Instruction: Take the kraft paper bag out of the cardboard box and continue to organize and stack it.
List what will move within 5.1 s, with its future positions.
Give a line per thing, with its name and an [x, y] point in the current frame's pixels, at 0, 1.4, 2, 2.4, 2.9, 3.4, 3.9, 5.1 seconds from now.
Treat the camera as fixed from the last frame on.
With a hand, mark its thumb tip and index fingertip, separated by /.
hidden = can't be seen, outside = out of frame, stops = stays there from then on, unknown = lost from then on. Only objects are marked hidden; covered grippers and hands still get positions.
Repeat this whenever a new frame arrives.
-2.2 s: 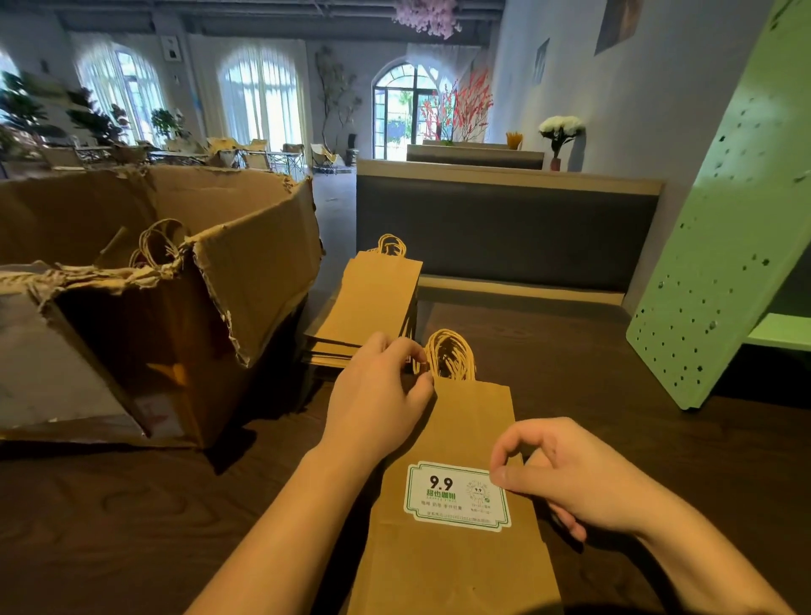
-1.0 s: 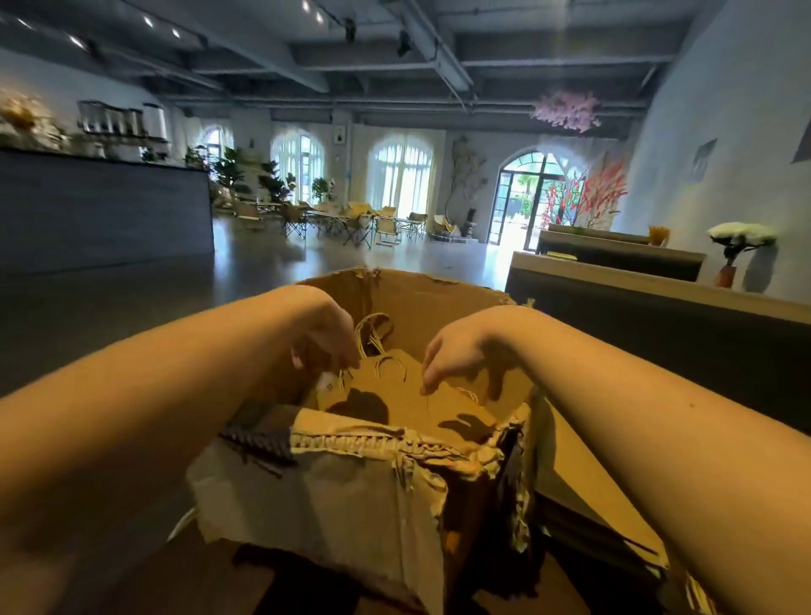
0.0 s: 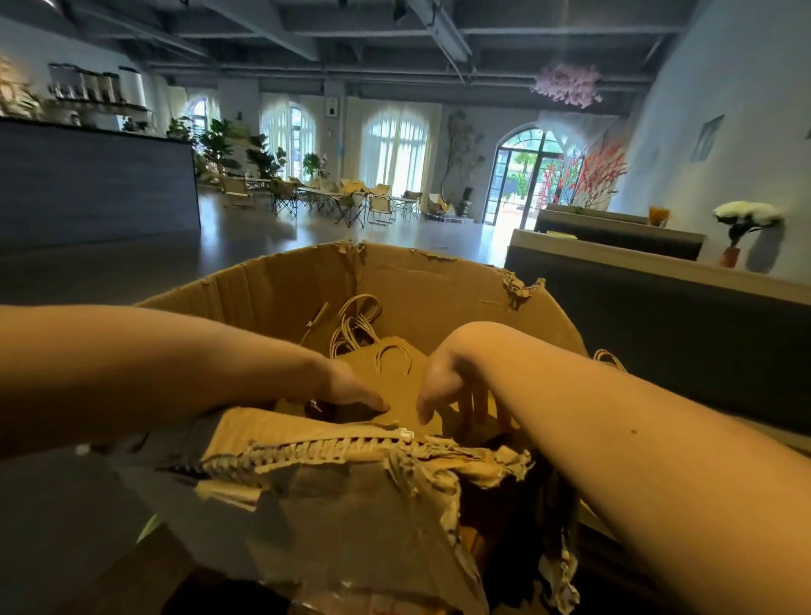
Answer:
bunch of kraft paper bags: [395, 387] [408, 377] [433, 371] [461, 341] [539, 152] hidden hidden hidden
left hand: [387, 412]/[350, 414] [413, 410]/[418, 397] [458, 394]/[444, 383] [467, 362]/[460, 361] [530, 161]/[530, 161] outside unknown
right hand: [423, 408]/[439, 392] [442, 396]/[453, 376] [456, 401]/[465, 401] [479, 365]/[483, 371] [560, 212]/[534, 219] outside unknown

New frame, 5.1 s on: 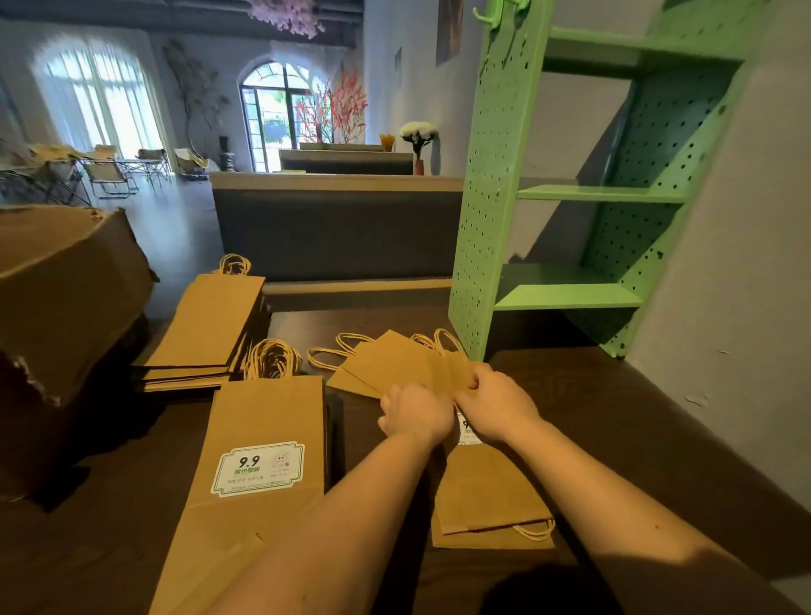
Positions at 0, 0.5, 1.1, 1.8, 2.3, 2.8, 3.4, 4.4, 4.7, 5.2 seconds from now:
bunch of kraft paper bags: [463, 437] [442, 450] stops
kraft paper bag with label: [471, 437] [420, 385] [225, 445] [240, 480] [246, 491] [250, 485] [250, 485] [250, 485] [250, 485] hidden
kraft paper bag with label: hidden hidden hidden [410, 386] [410, 386] [410, 386] [429, 384] [380, 300] [374, 340] [277, 441]
left hand: [440, 392]/[433, 406] [381, 327]/[388, 343] [254, 322]/[303, 356] [234, 420]/[224, 431] [232, 435]/[199, 464] [244, 411]/[220, 430] [321, 403]/[313, 411] [290, 386]/[301, 377] [290, 385]/[303, 375] [205, 343]/[225, 355]
right hand: [452, 388]/[462, 388] [425, 352]/[459, 325] [264, 330]/[233, 342] [285, 427]/[304, 387] [308, 434]/[311, 423] [331, 402]/[328, 414] [398, 409]/[398, 379] [423, 311]/[423, 291] [401, 333]/[399, 327] [304, 409]/[316, 408]

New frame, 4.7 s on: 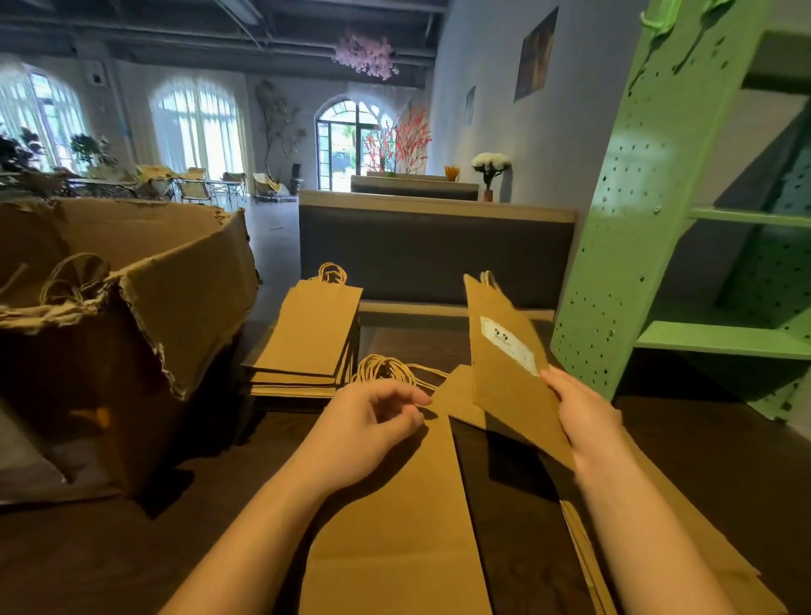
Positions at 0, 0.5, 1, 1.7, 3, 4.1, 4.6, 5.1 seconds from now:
kraft paper bag with label: [513, 368] [415, 477] [401, 534] [386, 539] [386, 539] hidden hidden hidden
kraft paper bag with label: hidden [528, 416] [528, 416] [535, 420] [531, 367] [387, 530] [396, 524] [396, 524]
kraft paper bag with label: hidden hidden hidden hidden hidden [596, 467] [620, 482] [521, 379]
left hand: [415, 409]/[431, 399] [328, 351]/[348, 366] [368, 377]/[370, 382] [400, 398]/[403, 400] [419, 429]/[425, 429] [360, 387]/[363, 385] [418, 427]/[425, 429] [417, 430]/[423, 434]
right hand: [542, 363]/[535, 356] [443, 441]/[441, 441] [427, 443]/[451, 476] [476, 418]/[474, 410] [579, 363]/[562, 355] [420, 476]/[470, 489] [507, 446]/[553, 411] [530, 370]/[522, 392]

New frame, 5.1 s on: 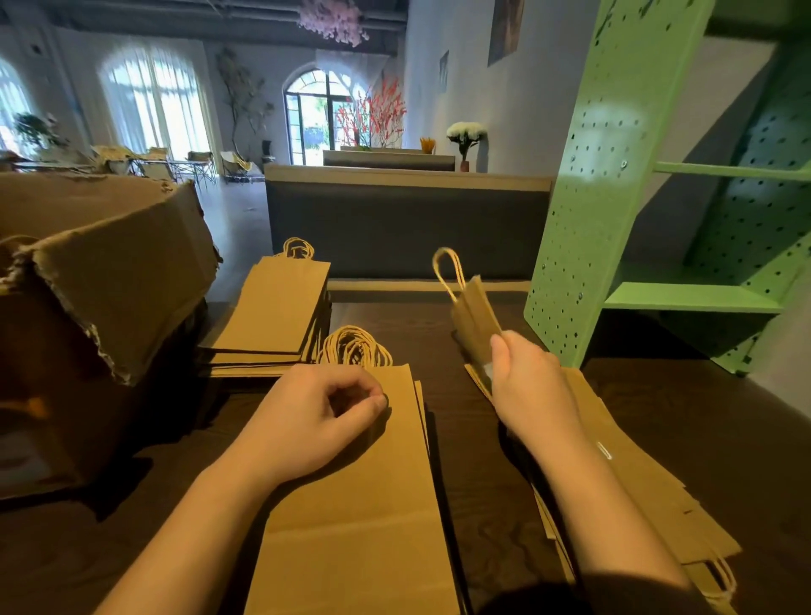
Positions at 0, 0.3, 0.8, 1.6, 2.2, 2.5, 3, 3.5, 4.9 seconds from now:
kraft paper bag with label: [488, 342] [485, 309] [501, 369] [399, 461] [359, 495] [369, 497] [369, 497] [369, 497] hidden
kraft paper bag with label: hidden hidden hidden [579, 438] [579, 438] [579, 438] [572, 453] [506, 436] [363, 383]
left hand: [383, 398]/[389, 401] [379, 402]/[389, 405] [383, 390]/[394, 389] [331, 333]/[340, 331] [336, 360]/[338, 349] [378, 349]/[383, 352] [542, 467]/[538, 453] [523, 426]/[524, 420] [321, 319]/[329, 334]
right hand: [498, 332]/[491, 355] [535, 275]/[517, 315] [533, 331]/[526, 338] [426, 385]/[412, 399] [390, 421]/[432, 431] [483, 367]/[490, 400] [549, 451]/[581, 424] [526, 437]/[533, 403] [395, 324]/[430, 283]

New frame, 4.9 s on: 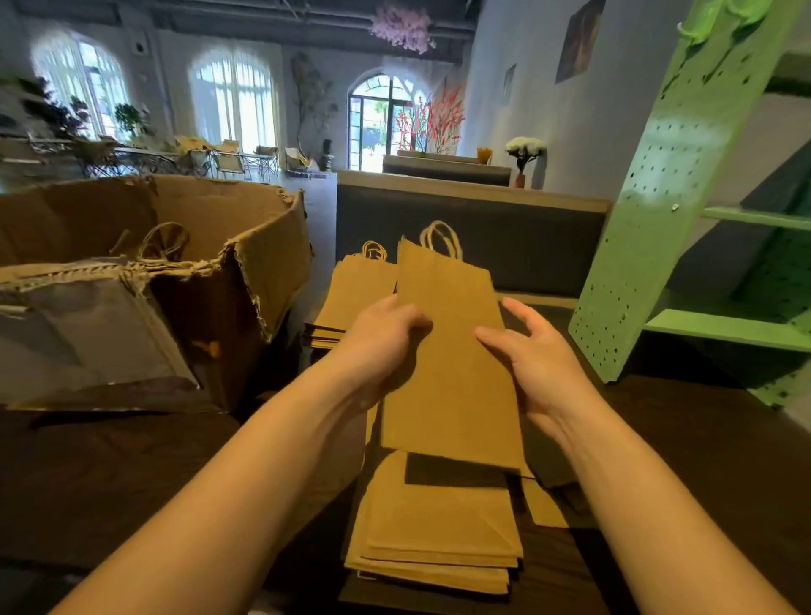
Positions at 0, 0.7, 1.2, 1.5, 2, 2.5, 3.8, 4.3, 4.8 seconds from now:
kraft paper bag with label: [450, 361] [439, 447] [440, 460] [440, 460] [440, 460] [440, 460] hidden hidden hidden
kraft paper bag with label: hidden [551, 413] [551, 413] [558, 418] [581, 391] [618, 357] [447, 433] [470, 428] [470, 428]
left hand: [421, 312]/[428, 324] [393, 385]/[378, 414] [462, 372]/[455, 375] [505, 385]/[507, 385] [526, 358]/[530, 345] [570, 353]/[573, 337] [388, 362]/[390, 323] [478, 327]/[489, 324] [566, 422]/[539, 414]
right hand: [476, 322]/[501, 294] [469, 395]/[485, 419] [504, 379]/[513, 397] [491, 419]/[509, 381] [528, 370]/[542, 355] [606, 333]/[583, 338] [473, 397]/[473, 409] [539, 355]/[532, 370] [573, 357]/[570, 354]

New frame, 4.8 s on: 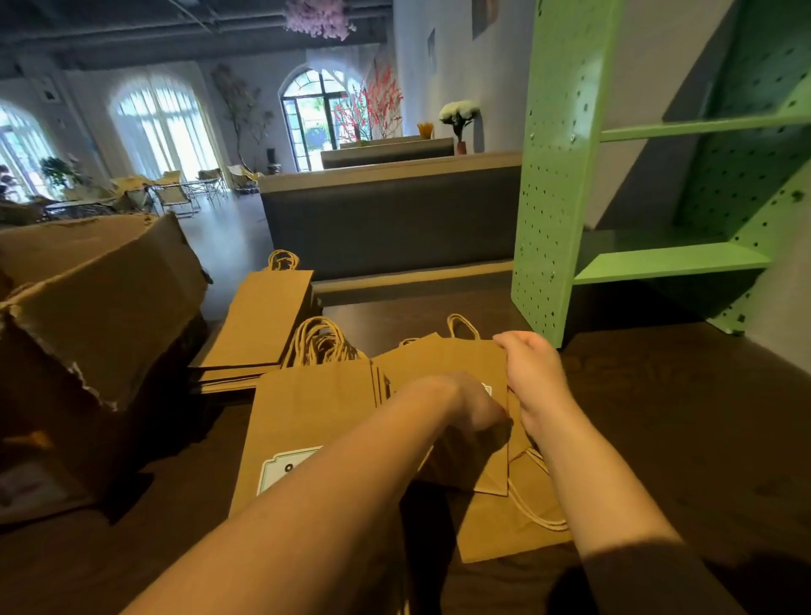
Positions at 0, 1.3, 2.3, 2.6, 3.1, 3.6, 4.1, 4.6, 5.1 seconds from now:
kraft paper bag with label: [463, 412] [384, 396] [312, 487] [312, 487] [312, 487] [312, 487] [312, 487] [312, 487] hidden
kraft paper bag with label: hidden hidden [458, 407] [478, 422] [472, 384] [509, 299] [470, 302] [345, 429] [308, 495]
left hand: [500, 412]/[476, 406] [343, 300]/[352, 314] [311, 374]/[285, 406] [453, 371]/[447, 374] [458, 412]/[478, 393] [447, 305]/[470, 283] [429, 226]/[435, 229] [286, 347]/[286, 385] [257, 394]/[234, 455]
right hand: [499, 333]/[498, 329] [430, 350]/[412, 352] [408, 376]/[421, 401] [467, 388]/[483, 374] [482, 368]/[489, 361] [540, 324]/[518, 315] [515, 300]/[501, 307] [398, 368]/[396, 394] [361, 421]/[375, 447]

